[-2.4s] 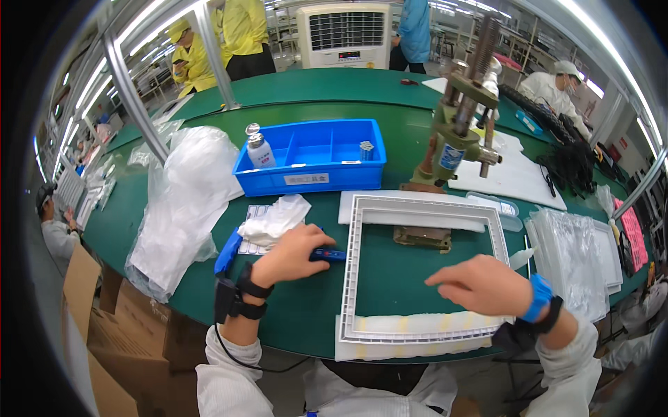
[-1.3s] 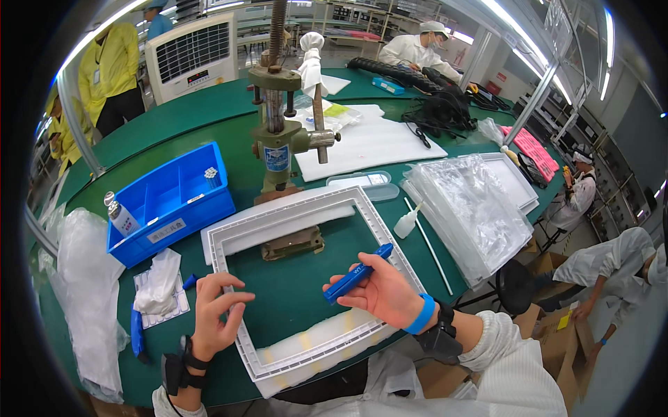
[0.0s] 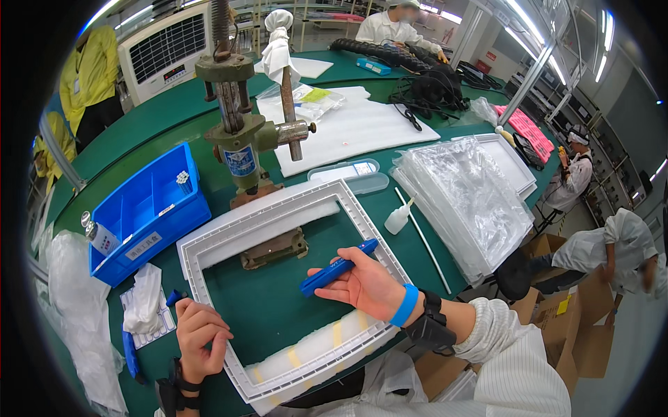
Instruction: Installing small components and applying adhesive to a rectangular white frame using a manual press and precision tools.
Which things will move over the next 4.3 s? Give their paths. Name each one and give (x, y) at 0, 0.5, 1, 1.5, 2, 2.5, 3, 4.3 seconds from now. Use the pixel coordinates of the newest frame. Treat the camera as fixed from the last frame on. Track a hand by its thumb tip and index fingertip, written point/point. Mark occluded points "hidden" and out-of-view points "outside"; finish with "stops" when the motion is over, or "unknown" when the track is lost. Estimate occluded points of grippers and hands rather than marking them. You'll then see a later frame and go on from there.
blue pen-shaped tester: (339, 267) (340, 272) (292, 250) (287, 265) (256, 301) (305, 306) (346, 313) (304, 273)
left hand: (223, 337)/(226, 339) (226, 333)/(228, 337) (226, 331)/(230, 337) (190, 302)/(195, 295) (204, 292)/(202, 276) (214, 296)/(196, 270) (213, 297)/(198, 270) (187, 294)/(183, 290)
right hand: (342, 249)/(334, 264) (337, 243)/(327, 266) (277, 234)/(272, 246) (268, 247)/(268, 257) (251, 319)/(247, 307) (305, 314)/(292, 306) (350, 317)/(339, 319) (427, 250)/(413, 247)

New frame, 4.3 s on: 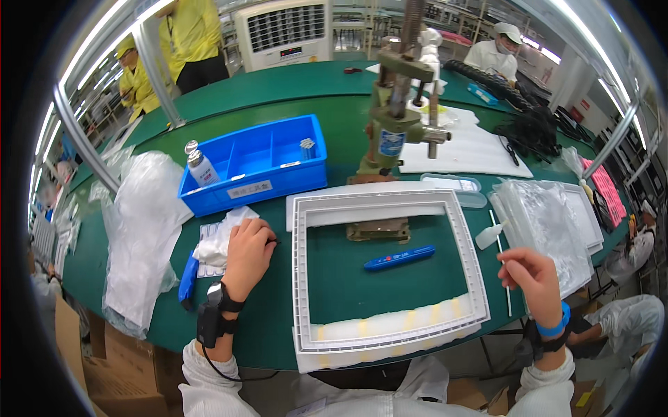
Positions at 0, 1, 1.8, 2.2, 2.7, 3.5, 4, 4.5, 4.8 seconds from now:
small black component: (277, 242) (372, 186) (375, 181) (372, 178) (375, 181) stops
cloth-wrapped press lever: (431, 73) (416, 71) (456, 87) (456, 92) (460, 139) (457, 159) (456, 168) (448, 181) (440, 189)
left hand: (274, 246)/(273, 241) (373, 193)/(368, 188) (375, 187)/(371, 184) (372, 183)/(365, 180) (380, 188)/(374, 184) (377, 188)/(370, 183) stops
right hand: (510, 264)/(500, 259) (406, 26)/(398, 31) (480, 14)/(463, 23) (487, 32)/(473, 46) (497, 117)/(487, 121) (485, 176)/(476, 172) (474, 212)/(465, 209) (458, 247)/(454, 247) (447, 257)/(444, 257)

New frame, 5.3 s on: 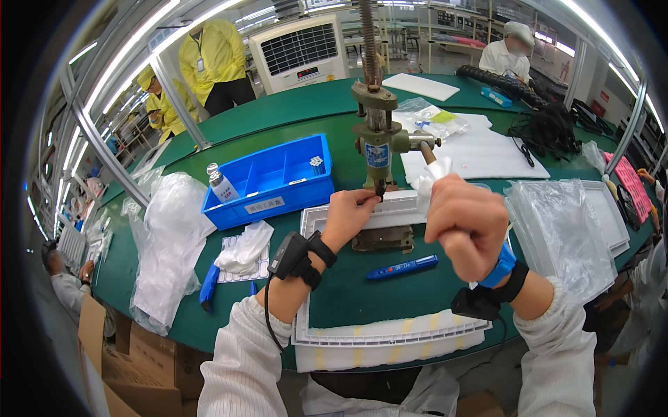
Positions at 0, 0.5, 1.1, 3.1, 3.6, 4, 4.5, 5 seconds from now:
white rectangular plastic frame: (390, 271) (387, 270) (388, 272) (379, 276) (374, 268) (380, 273) (385, 280) (385, 280)
small black component: (380, 198) (382, 197) (380, 199) (365, 209) (348, 197) (359, 206) (379, 204) (374, 205)
cloth-wrapped press lever: (439, 177) (434, 163) (431, 127) hidden hidden hidden (455, 81) (425, 83)
left hand: (378, 199)/(373, 194) (379, 201)/(376, 195) (377, 200)/(374, 197) (356, 213)/(359, 210) (347, 199)/(350, 196) (352, 211)/(357, 206) (370, 209)/(371, 207) (371, 211)/(368, 208)
right hand: (448, 233)/(440, 236) (457, 165)/(440, 180) (467, 82)/(452, 108) unknown

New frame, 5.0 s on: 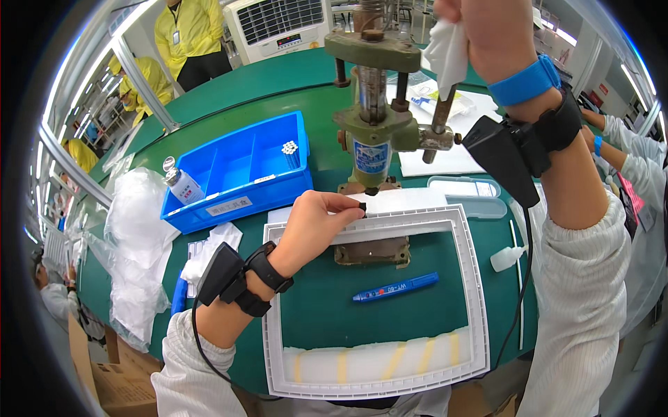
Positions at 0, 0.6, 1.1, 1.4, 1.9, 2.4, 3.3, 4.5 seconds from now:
white rectangular plastic frame: (374, 299) (377, 294) (381, 288) (380, 287) (381, 288) (379, 287) (381, 290) (377, 283)
small black component: (362, 206) (364, 202) (368, 194) (365, 197) (367, 196) (367, 195) (371, 193) (362, 191)
cloth-wrapped press lever: (447, 54) (460, 79) (472, 114) (475, 126) (478, 128) (478, 174) (460, 240) (443, 50)
left hand: (359, 214)/(355, 209) (361, 209)/(358, 206) (365, 201)/(361, 199) (363, 197)/(357, 190) (363, 199)/(358, 194) (363, 201)/(360, 197) (367, 200)/(364, 198) (362, 197)/(355, 187)
right hand: outside outside (527, 21)/(504, 25) (538, 34)/(510, 37) (542, 35)/(518, 35) (557, 140)/(528, 123) (454, 310)/(443, 313) outside

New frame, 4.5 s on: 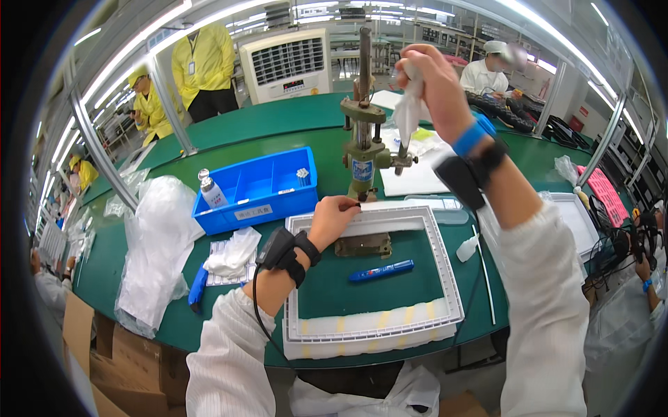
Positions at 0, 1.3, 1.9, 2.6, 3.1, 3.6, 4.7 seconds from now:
white rectangular plastic frame: (371, 273) (370, 311) (368, 283) (367, 286) (365, 288) (365, 289) (367, 284)
small black component: (359, 205) (276, 277) (291, 349) (352, 218) (362, 207) stops
cloth-wrapped press lever: (409, 106) (404, 106) (404, 106) (404, 106) (402, 104) (406, 101) (420, 140)
left hand: (358, 209)/(353, 203) (276, 286)/(276, 282) (287, 352)/(289, 344) (351, 225)/(351, 218) (361, 211)/(359, 208) (363, 212)/(361, 208) (365, 207)/(358, 203)
right hand: (414, 55)/(401, 52) (470, 264)/(472, 267) (403, 209)/(406, 208) (419, 74)/(418, 77) (388, 65)/(393, 69) (394, 61)/(400, 58) (422, 68)/(425, 66)

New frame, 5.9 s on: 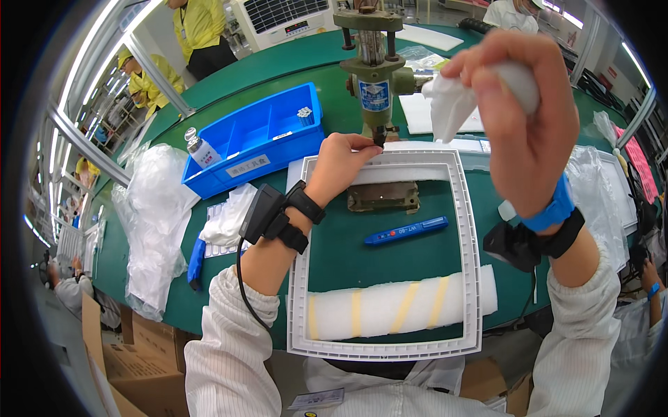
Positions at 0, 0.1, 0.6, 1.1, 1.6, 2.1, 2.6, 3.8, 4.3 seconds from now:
cloth-wrapped press lever: (453, 99) (454, 81) (454, 74) (457, 59) (455, 80) (455, 118) (461, 152) (466, 156) (446, 158)
left hand: (378, 151)/(373, 146) (378, 150)/(371, 148) (380, 153)/(374, 147) (379, 150)/(372, 146) (379, 150)/(373, 145) (383, 151)/(376, 146) (392, 153)/(385, 147) (391, 150)/(386, 142) (378, 153)/(374, 145)
right hand: (491, 76)/(479, 54) (483, 41)/(467, 23) (481, 35)/(478, 23) (476, 8)/(472, 3) (478, 41)/(467, 23) (475, 139)/(485, 121) (465, 214)/(463, 211) (463, 236)/(462, 231) (433, 242)/(443, 233)

